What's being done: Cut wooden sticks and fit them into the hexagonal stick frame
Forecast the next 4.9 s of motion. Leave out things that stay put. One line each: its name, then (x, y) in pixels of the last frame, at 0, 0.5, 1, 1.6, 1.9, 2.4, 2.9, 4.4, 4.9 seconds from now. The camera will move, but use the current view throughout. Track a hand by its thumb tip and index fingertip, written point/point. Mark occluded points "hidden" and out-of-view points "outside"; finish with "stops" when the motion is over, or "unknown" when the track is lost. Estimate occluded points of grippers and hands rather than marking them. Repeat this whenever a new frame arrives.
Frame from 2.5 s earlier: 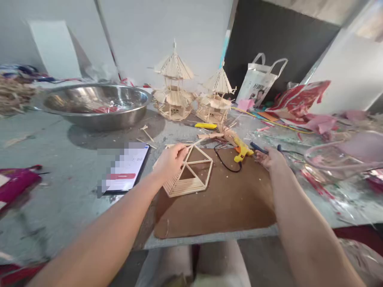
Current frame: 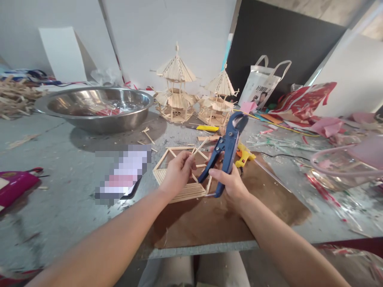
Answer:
blue pipe cutter: (228, 147) (224, 144) (209, 151) (211, 149) (207, 154) (203, 157) stops
thin wooden stick: (196, 150) (193, 145) (187, 145) (188, 135) (192, 142) (196, 150) stops
left hand: (196, 156)/(195, 164) (192, 152)/(191, 157) (188, 150)/(185, 156) (184, 145)/(184, 152) (189, 150)/(188, 156) (195, 156)/(191, 164) (195, 156)/(193, 159) (196, 157)/(194, 164) (196, 156)/(195, 163)
right hand: (210, 172)/(212, 160) (215, 164)/(221, 150) (212, 169)/(215, 150) (215, 167)/(218, 149) (212, 172)/(213, 151) (213, 175)/(211, 155) (214, 175)/(210, 155) (212, 174)/(210, 163) (212, 174)/(211, 167)

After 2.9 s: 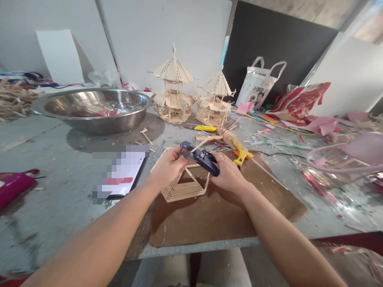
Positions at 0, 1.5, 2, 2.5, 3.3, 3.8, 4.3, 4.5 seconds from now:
thin wooden stick: (194, 149) (196, 149) (195, 149) (194, 148) (193, 149) (193, 150) (190, 153) (187, 153)
left hand: (193, 155)/(191, 159) (194, 156)/(192, 164) (194, 155)/(193, 163) (193, 155)/(193, 162) (191, 156)/(191, 162) (191, 156)/(192, 161) (191, 155)/(189, 165) (189, 155)/(185, 164)
right hand: (212, 174)/(208, 154) (210, 173)/(208, 163) (210, 173)/(209, 166) (209, 173)/(209, 165) (208, 172)/(209, 165) (208, 173)/(212, 168) (209, 171)/(212, 169) (210, 167)/(216, 166)

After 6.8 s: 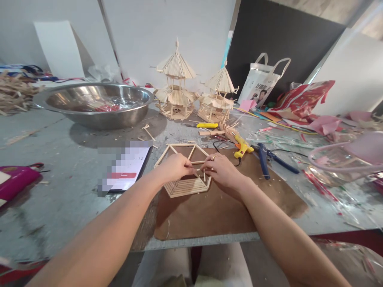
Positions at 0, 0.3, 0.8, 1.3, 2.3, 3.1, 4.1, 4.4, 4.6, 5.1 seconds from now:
short wooden stick offcut: (204, 175) (202, 175) (203, 178) (203, 176) (202, 174) (201, 173) (201, 172) (200, 172) (199, 171) (225, 172)
left hand: (197, 172)/(191, 175) (195, 177)/(193, 178) (188, 177)/(194, 178) (186, 177)/(194, 178) (185, 177)/(193, 179) (187, 177)/(195, 177) (187, 176)/(194, 178) (186, 176)/(194, 178) (187, 176)/(195, 178) (189, 177)/(193, 179)
right hand: (204, 171)/(201, 171) (204, 174)/(201, 172) (205, 175)/(202, 175) (205, 174)/(202, 174) (205, 173)/(202, 173) (203, 172)/(201, 173) (202, 172)/(201, 172) (203, 170)/(202, 173) (203, 170)/(202, 172) (229, 168)/(227, 170)

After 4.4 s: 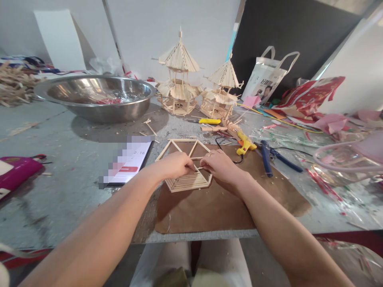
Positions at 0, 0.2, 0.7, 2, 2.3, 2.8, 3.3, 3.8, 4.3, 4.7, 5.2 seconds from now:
blue pipe cutter: (270, 154) (270, 154) (270, 154) (264, 125) (230, 132) (231, 136) (242, 137) (207, 149) stops
thin wooden stick: (192, 169) (192, 169) (192, 169) (193, 146) (183, 140) (198, 144) (186, 141) (191, 145) (194, 146) stops
short wooden stick offcut: (201, 167) (201, 166) (227, 168) (227, 169) (227, 169) (227, 169) (227, 169) hidden hidden hidden hidden
left hand: (187, 171)/(195, 174) (188, 171)/(196, 174) (190, 172)/(194, 174) (196, 149)/(198, 151) (191, 137)/(192, 140) (202, 146)/(201, 153) (189, 137)/(186, 142) (191, 144)/(190, 143) (196, 146)/(194, 146) stops
right hand: (204, 166)/(203, 169) (205, 165)/(204, 168) (230, 164)/(228, 167) (253, 137)/(255, 129) (231, 155)/(227, 146) (225, 157)/(212, 149) (227, 151)/(230, 144) (212, 164)/(213, 144) stops

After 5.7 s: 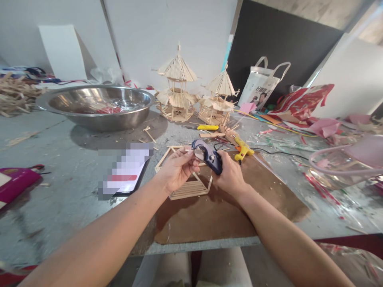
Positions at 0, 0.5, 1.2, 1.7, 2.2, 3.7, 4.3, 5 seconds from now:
blue pipe cutter: (209, 155) (218, 148) (212, 152) (209, 154) stops
left hand: (194, 153)/(193, 152) (193, 148)/(190, 151) (202, 158)/(202, 160) (197, 159)/(204, 156) (199, 159)/(198, 165) (198, 160)/(199, 165) (199, 160)/(199, 165) (202, 159)/(202, 163)
right hand: (215, 170)/(214, 155) (219, 162)/(221, 145) (217, 167)/(216, 147) (217, 167)/(215, 148) (217, 167)/(216, 149) (216, 165)/(217, 150) (218, 166)/(217, 153) (218, 168)/(216, 155)

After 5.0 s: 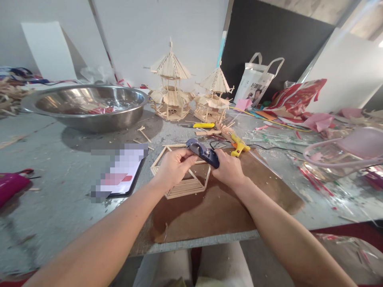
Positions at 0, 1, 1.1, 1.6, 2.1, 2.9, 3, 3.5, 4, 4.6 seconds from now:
blue pipe cutter: (204, 152) (212, 150) (211, 153) (215, 152) (209, 152) (206, 153) (206, 153) (207, 153) (207, 153) (221, 142)
thin wooden stick: (191, 155) (192, 153) (192, 155) (202, 162) (196, 158) (197, 160) (197, 160) (198, 158) stops
left hand: (197, 158)/(197, 162) (199, 155)/(192, 154) (199, 156)/(194, 155) (201, 163)/(195, 165) (201, 161)/(200, 165) (197, 161)/(197, 165) (198, 162)/(197, 164) (199, 161)/(198, 165) (201, 161)/(199, 165) (201, 160)/(202, 161)
right hand: (214, 166)/(212, 153) (209, 164)/(208, 158) (208, 166)/(206, 158) (211, 165)/(209, 157) (213, 167)/(211, 147) (218, 167)/(213, 149) (218, 167)/(213, 149) (218, 165)/(215, 151) (217, 165)/(215, 153) (217, 157)/(216, 147)

